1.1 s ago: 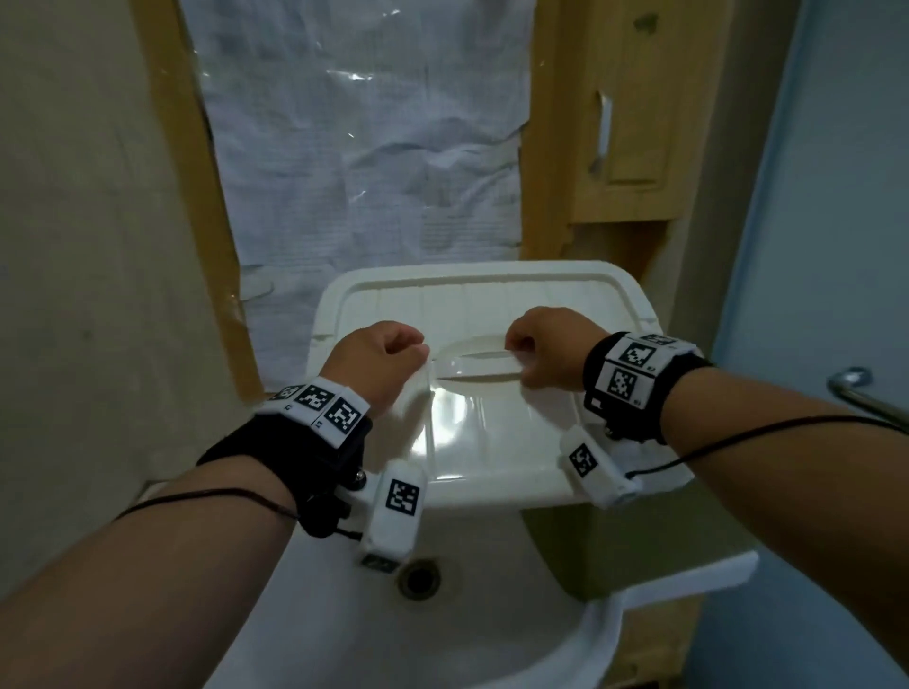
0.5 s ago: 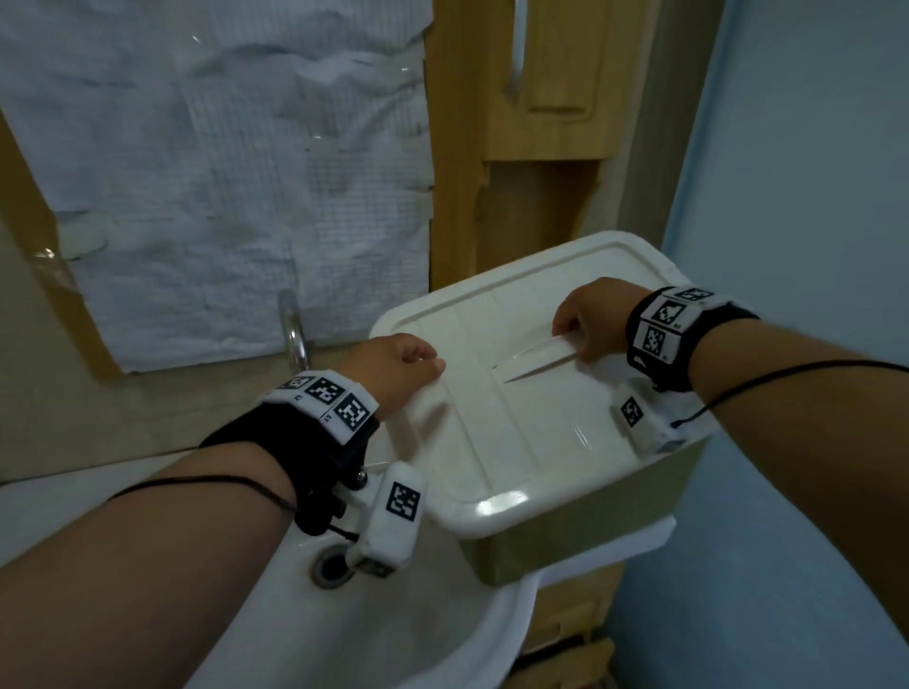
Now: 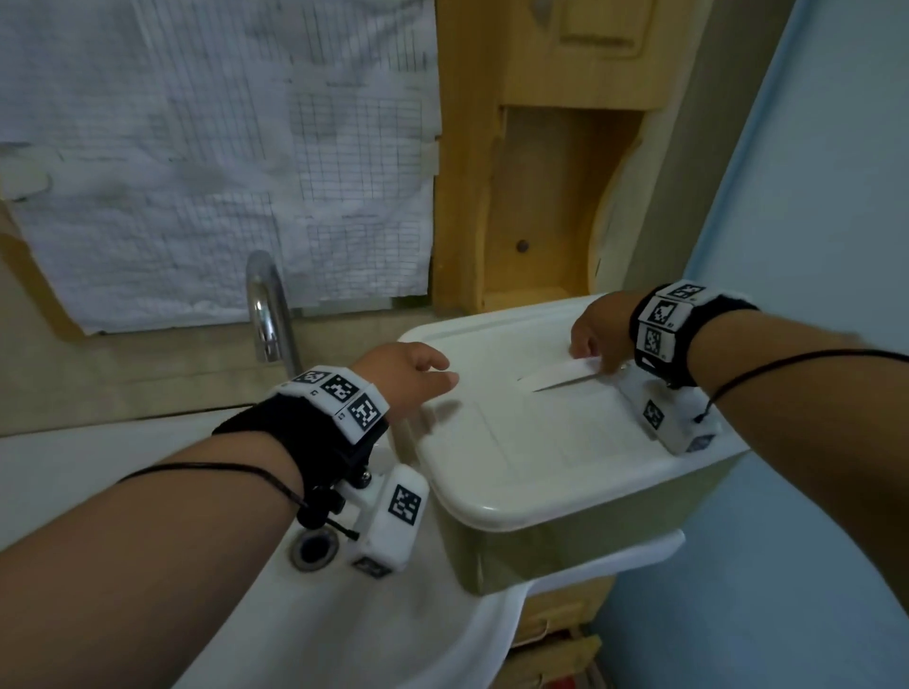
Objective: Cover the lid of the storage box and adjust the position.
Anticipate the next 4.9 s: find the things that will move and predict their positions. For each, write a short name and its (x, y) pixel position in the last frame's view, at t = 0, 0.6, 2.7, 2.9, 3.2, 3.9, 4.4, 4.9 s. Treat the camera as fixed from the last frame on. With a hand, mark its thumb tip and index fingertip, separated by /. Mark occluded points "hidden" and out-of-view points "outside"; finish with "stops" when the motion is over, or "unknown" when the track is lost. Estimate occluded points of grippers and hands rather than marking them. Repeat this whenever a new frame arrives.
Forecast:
left hand: (458, 373)/(448, 360) (465, 378)/(454, 363) (427, 401)/(407, 348) (430, 401)/(405, 351) (430, 400)/(409, 346) (434, 404)/(408, 335) stops
right hand: (600, 372)/(576, 348) (583, 305)/(583, 310) (686, 348)/(692, 346) (700, 363)/(705, 359) (703, 395)/(707, 387) (730, 392)/(739, 398) (714, 378)/(716, 371) (719, 381)/(703, 345)

